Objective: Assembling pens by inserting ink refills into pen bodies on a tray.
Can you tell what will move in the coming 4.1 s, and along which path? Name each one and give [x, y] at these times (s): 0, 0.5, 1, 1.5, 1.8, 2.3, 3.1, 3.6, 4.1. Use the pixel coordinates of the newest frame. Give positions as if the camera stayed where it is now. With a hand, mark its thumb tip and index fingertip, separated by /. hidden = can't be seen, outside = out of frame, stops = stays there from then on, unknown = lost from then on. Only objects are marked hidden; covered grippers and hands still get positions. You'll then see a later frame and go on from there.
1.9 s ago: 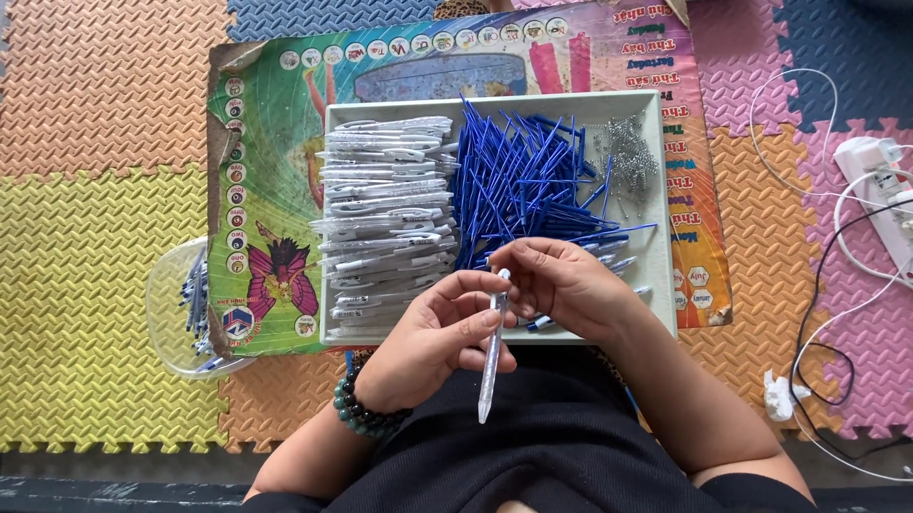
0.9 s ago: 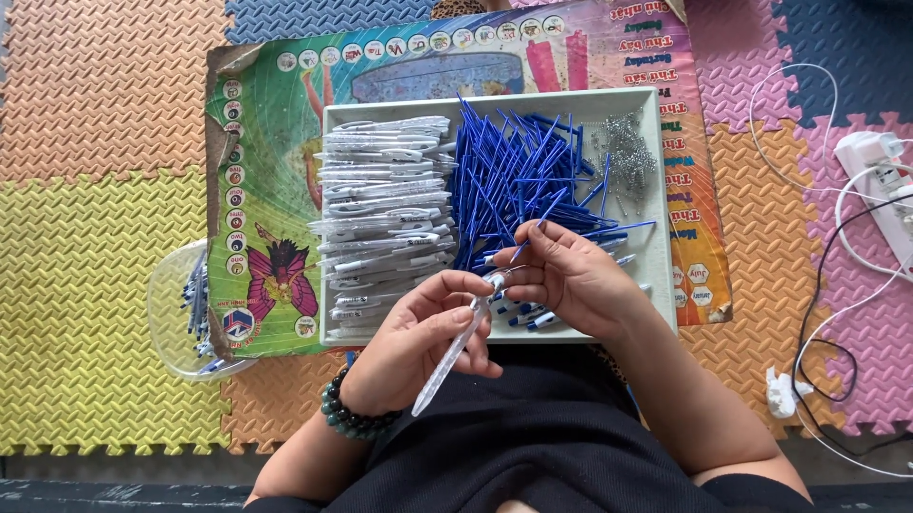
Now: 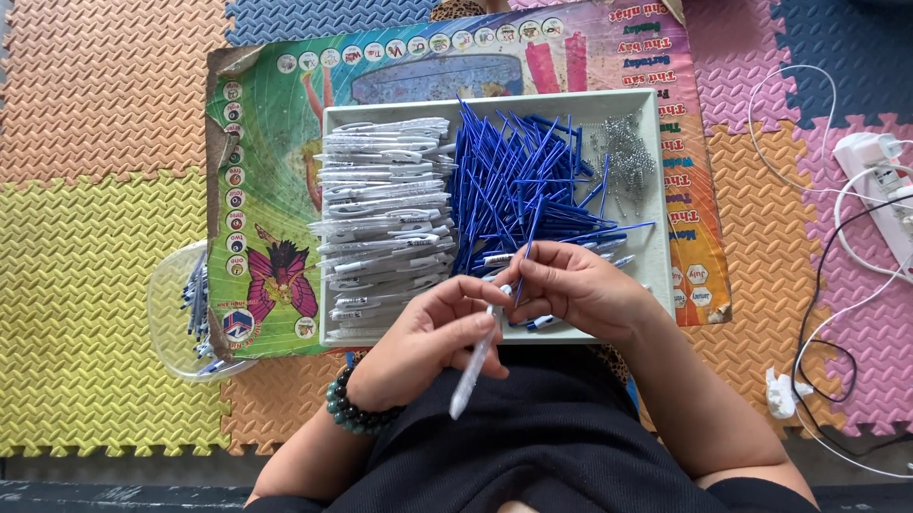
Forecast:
white and clear pen body: [479, 352] [394, 322] hidden hidden hidden hidden hidden hidden hidden
white and clear pen body: hidden [532, 255] [532, 255] [536, 258] [528, 263] [490, 280] [490, 278] [490, 276] [493, 290]
blue ink refill: [529, 249] [662, 121] hidden hidden hidden [551, 234] [560, 276] [548, 302] hidden
left hand: [491, 320]/[507, 300] [391, 290]/[410, 263] [372, 280]/[364, 277] [435, 273]/[432, 262] [478, 278]/[468, 227] [492, 279]/[488, 237] [495, 284]/[483, 239] [494, 280]/[482, 238] [499, 290]/[496, 250]
right hand: [523, 262]/[511, 275] [627, 151]/[625, 150] [574, 221]/[573, 216] [564, 260]/[569, 253] [541, 268]/[542, 263] [526, 250]/[524, 247] [499, 274]/[520, 270] [494, 272]/[507, 279] [521, 223]/[544, 163]

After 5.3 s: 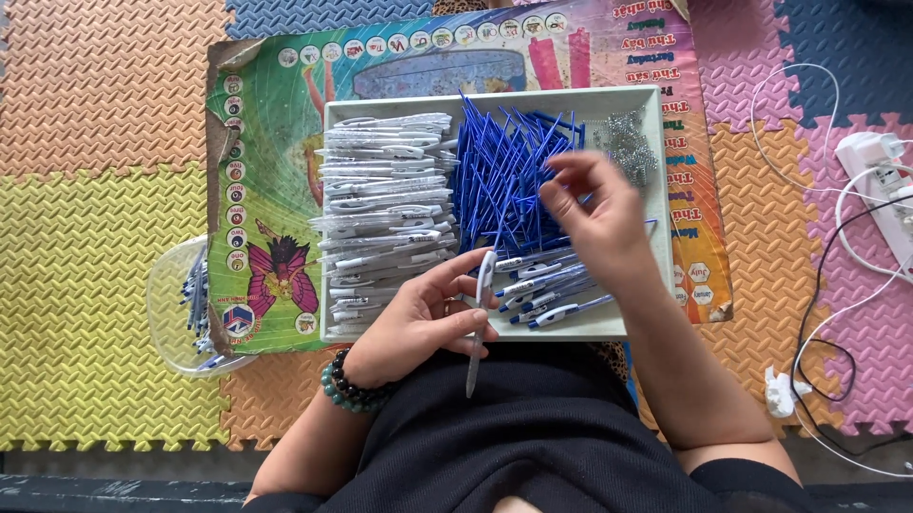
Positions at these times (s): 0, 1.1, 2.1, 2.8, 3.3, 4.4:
white and clear pen body: [479, 322] [424, 319] hidden hidden hidden hidden
white and clear pen body: [553, 256] [553, 256] [549, 256] [487, 274] [494, 282] [486, 285]
blue ink refill: hidden [556, 216] [621, 186] [574, 255] [563, 277] [561, 285]
left hand: [485, 317]/[490, 252] [412, 289]/[428, 278] [492, 276]/[504, 257] [472, 241]/[478, 223] [483, 252]/[486, 226] [481, 243]/[481, 221]
right hand: [543, 185]/[548, 168] [561, 195]/[549, 207] [599, 184]/[599, 190] [521, 258]/[537, 252] [501, 276]/[520, 274] [500, 266]/[513, 249]

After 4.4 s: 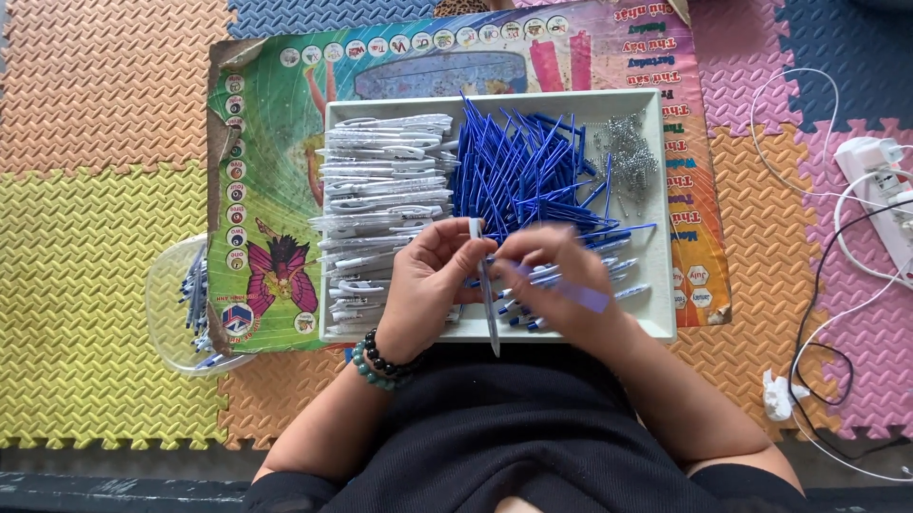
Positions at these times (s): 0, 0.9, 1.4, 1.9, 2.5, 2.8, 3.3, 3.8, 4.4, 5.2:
white and clear pen body: [485, 286] [500, 290] [479, 311] [477, 311] [469, 347] [425, 291] hidden hidden hidden hidden
white and clear pen body: hidden hidden hidden hidden hidden [569, 262] [569, 262] [565, 269] [489, 282] [490, 279]
blue ink refill: hidden hidden hidden hidden [526, 225] [660, 151] [696, 145] [695, 174] [564, 272] [553, 297]
left hand: [480, 245]/[480, 222] [515, 305]/[519, 270] [493, 316]/[499, 277] [486, 294]/[501, 286] [477, 325]/[499, 325] [435, 308]/[447, 280] [406, 278]/[399, 258] [509, 288]/[507, 279] [476, 244]/[478, 230] [483, 245]/[469, 233]
right hand: [499, 267]/[512, 251] [528, 219]/[525, 226] [586, 165]/[571, 170] [503, 240]/[474, 239] [523, 230]/[502, 228] [629, 157]/[623, 151] [676, 146]/[668, 144] [621, 189]/[638, 183] [500, 279]/[512, 270] [496, 277]/[502, 277]

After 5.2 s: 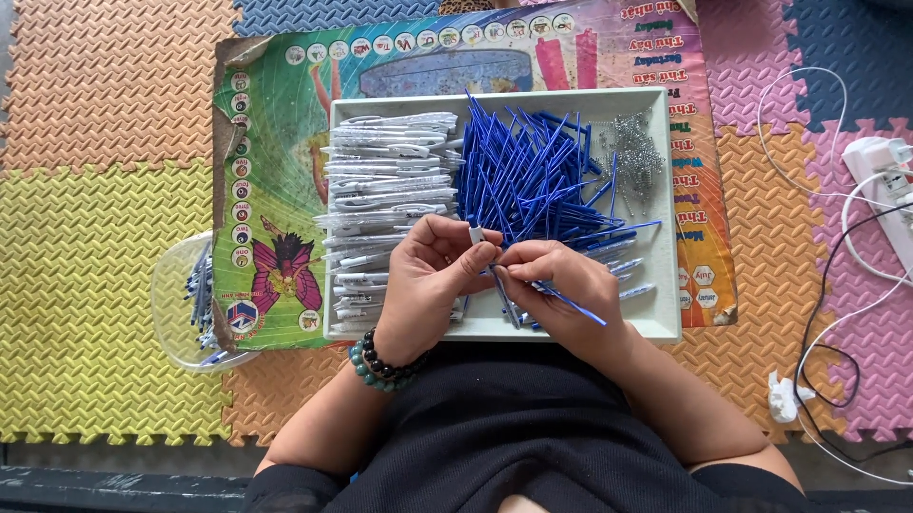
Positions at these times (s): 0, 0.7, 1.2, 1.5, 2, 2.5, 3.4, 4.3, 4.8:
white and clear pen body: [495, 278] [489, 285] [508, 310] [503, 311] [493, 293] [483, 280] [493, 280] [493, 288] [491, 306]
blue ink refill: [558, 296] [546, 231] hidden hidden hidden hidden hidden hidden hidden
left hand: [487, 244]/[474, 231] [479, 232]/[476, 224] [516, 262]/[516, 249] [519, 267]/[521, 253] [497, 255]/[496, 226] [463, 232]/[474, 205] [478, 243]/[486, 212] [482, 241]/[486, 220] [507, 273]/[511, 261]
right hand: [501, 275]/[507, 276] [514, 254]/[528, 209] [509, 234]/[510, 238] [514, 233]/[511, 242] [542, 206]/[532, 220] [519, 242]/[528, 238] [497, 273]/[503, 271] [530, 244]/[554, 164] [513, 246]/[518, 247]

